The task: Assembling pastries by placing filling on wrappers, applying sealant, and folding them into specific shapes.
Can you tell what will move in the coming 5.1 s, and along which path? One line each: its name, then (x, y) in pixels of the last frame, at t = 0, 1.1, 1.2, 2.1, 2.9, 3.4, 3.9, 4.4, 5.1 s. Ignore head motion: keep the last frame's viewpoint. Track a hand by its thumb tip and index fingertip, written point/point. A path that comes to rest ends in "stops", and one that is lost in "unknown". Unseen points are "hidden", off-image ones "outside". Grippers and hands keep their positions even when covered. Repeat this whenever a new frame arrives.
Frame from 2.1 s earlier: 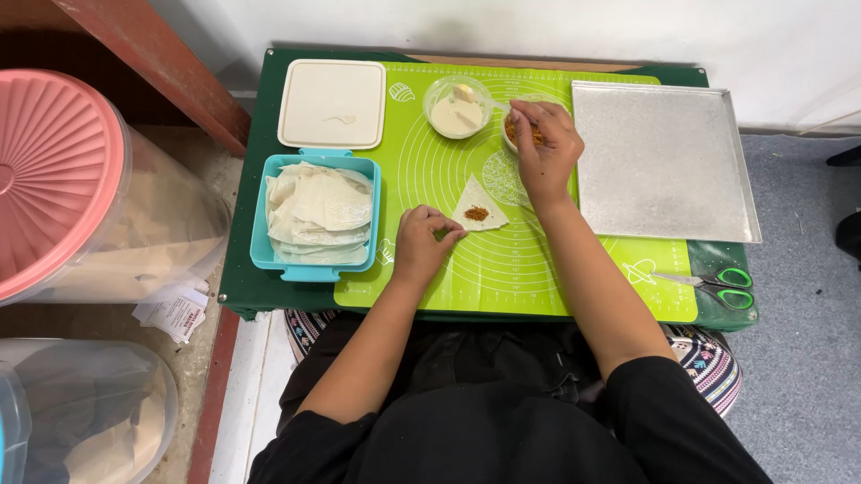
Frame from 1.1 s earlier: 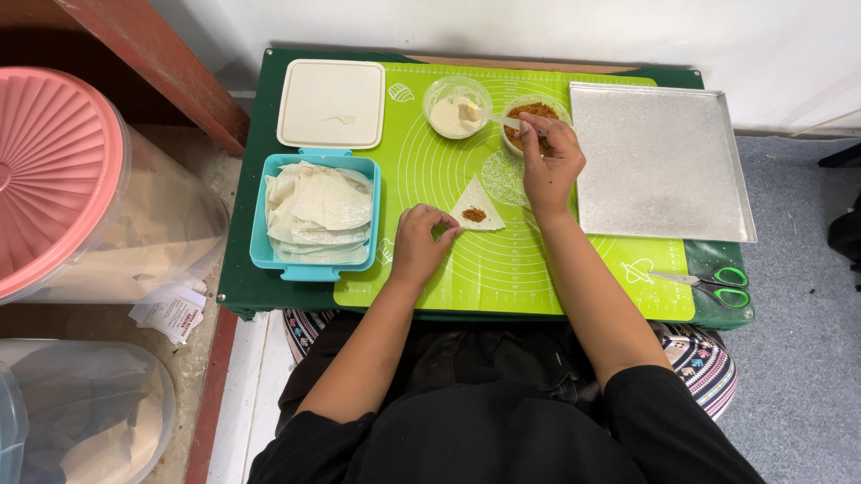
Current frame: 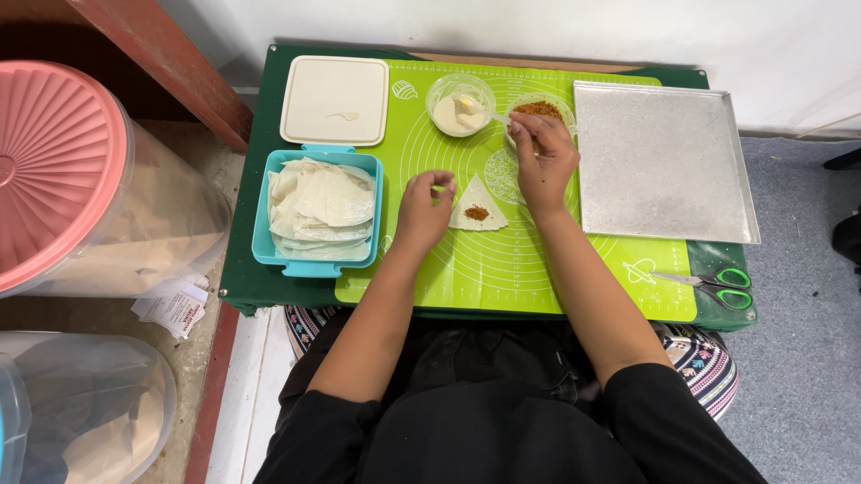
pastry brush with yellow bristles and clear handle: (496, 116) (506, 121) (507, 119) (517, 85) (532, 64) (534, 76) (538, 107) stops
left hand: (450, 187)/(452, 180) (440, 118)/(433, 124) (440, 118)/(435, 126) (442, 123)/(436, 130) (443, 124)/(438, 129) (446, 139)/(442, 141) (457, 182)/(457, 180) (460, 193)/(458, 191) (461, 195)/(457, 195)
right hand: (517, 122)/(515, 112) (530, 117)/(525, 125) (532, 116)/(528, 123) (548, 68)/(541, 70) (561, 42)/(548, 41) (570, 60)/(560, 61) (582, 102)/(577, 100) (586, 113)/(583, 110) (572, 113)/(570, 109)

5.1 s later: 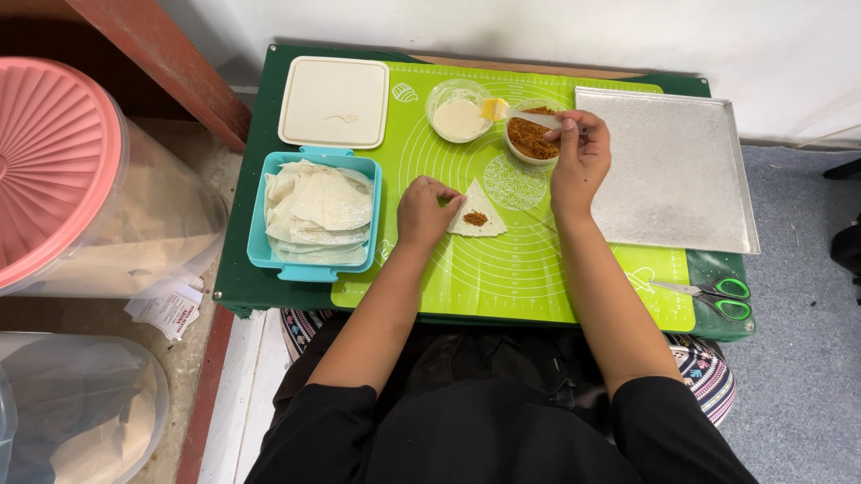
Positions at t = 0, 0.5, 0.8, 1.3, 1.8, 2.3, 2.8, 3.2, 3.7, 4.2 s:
pastry brush with yellow bristles and clear handle: (533, 117) (534, 140) (530, 169) stops
right hand: (573, 120)/(570, 116) (584, 142)/(582, 138) (576, 166)/(575, 163) (568, 169)/(566, 167) (572, 169)/(568, 167) (569, 169)/(566, 167) (566, 170)/(563, 168) (569, 171)/(566, 170) (573, 169)/(569, 169) (577, 170)/(572, 169)

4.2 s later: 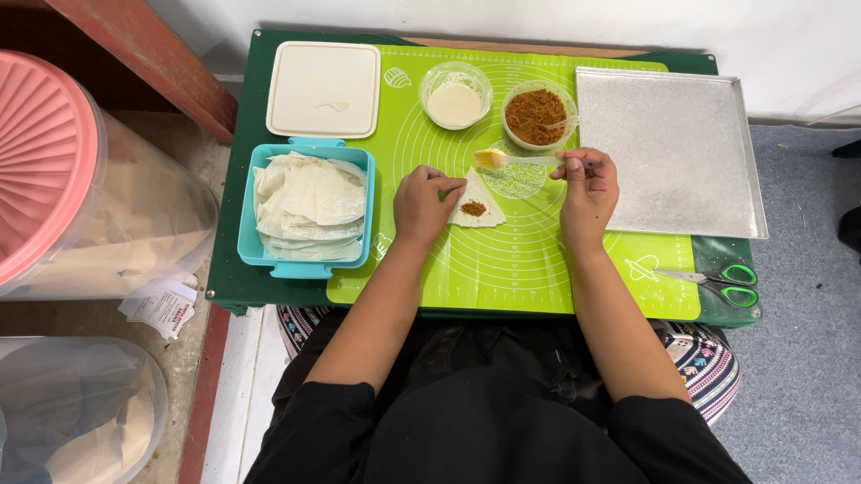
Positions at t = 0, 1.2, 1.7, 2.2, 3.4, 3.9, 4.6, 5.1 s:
pastry brush with yellow bristles and clear handle: (529, 160) (522, 164) (527, 164) (525, 167) (488, 115) stops
left hand: (458, 190)/(461, 183) (460, 191)/(459, 185) (459, 191)/(460, 185) (460, 191)/(460, 184) (459, 190)/(462, 184) (454, 190)/(445, 183) (441, 224)/(438, 215) (448, 223)/(440, 219)
right hand: (578, 156)/(573, 156) (566, 159)/(562, 158) (574, 158)/(573, 157) (569, 160)/(568, 159) (501, 121)/(506, 110) (546, 148)/(550, 153) (515, 207)/(518, 208) (503, 218)/(507, 218)

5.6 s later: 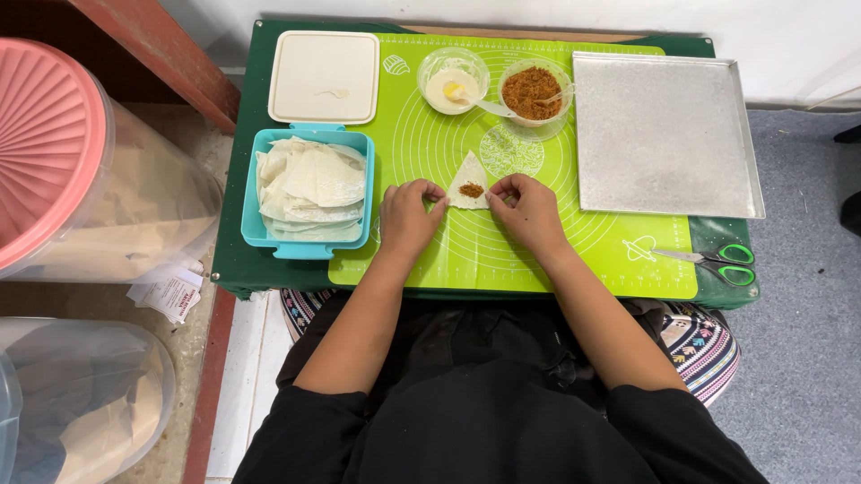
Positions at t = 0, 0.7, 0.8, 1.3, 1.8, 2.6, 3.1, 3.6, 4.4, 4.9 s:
right hand: (490, 199)/(493, 195) (485, 204)/(483, 196) (485, 205)/(483, 196) (485, 203)/(481, 196) (487, 194)/(483, 190) (500, 186)/(491, 183) (500, 192)/(494, 190) (483, 193)/(484, 189) (476, 192)/(477, 190) (473, 192)/(483, 179)

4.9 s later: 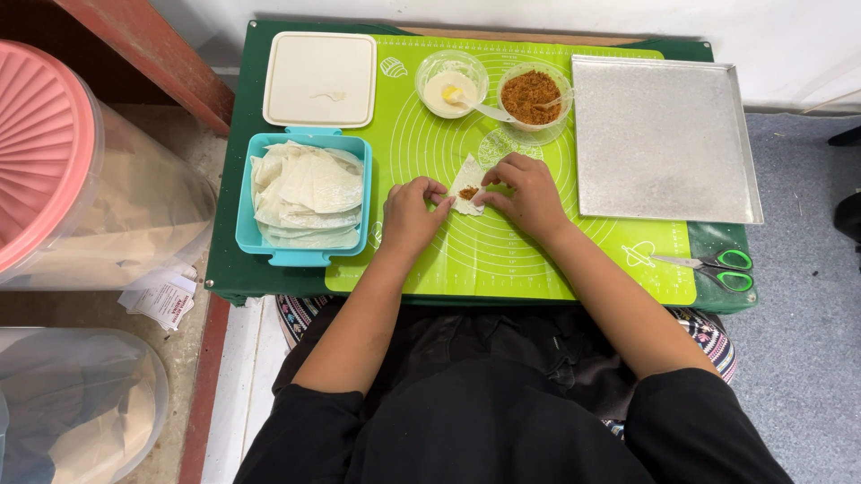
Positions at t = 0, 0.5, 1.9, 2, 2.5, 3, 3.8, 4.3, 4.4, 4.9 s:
left hand: (451, 204)/(444, 197) (450, 202)/(446, 200) (454, 210)/(458, 194) stops

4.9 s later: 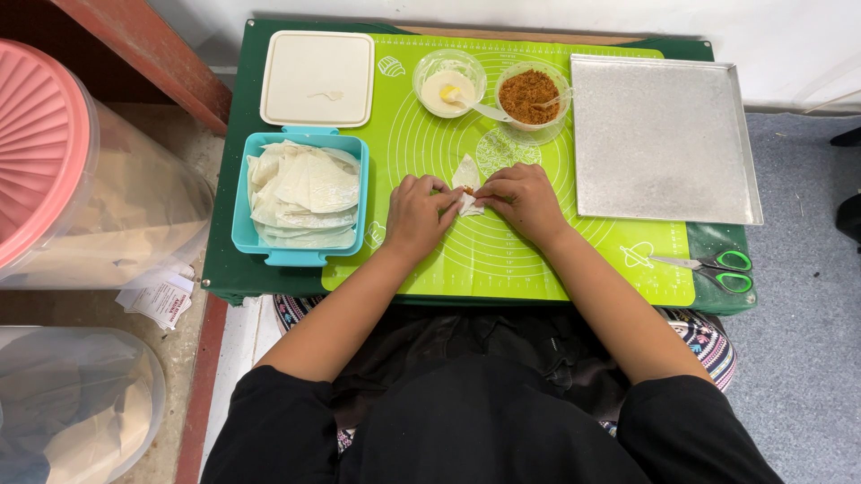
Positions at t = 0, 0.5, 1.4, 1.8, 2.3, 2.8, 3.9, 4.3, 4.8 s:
right hand: (475, 199)/(478, 195) (475, 200)/(478, 197) (479, 205)/(478, 202) (479, 219)/(479, 207) (484, 215)/(482, 211) (479, 212)/(481, 206) (479, 206)/(477, 203) stops

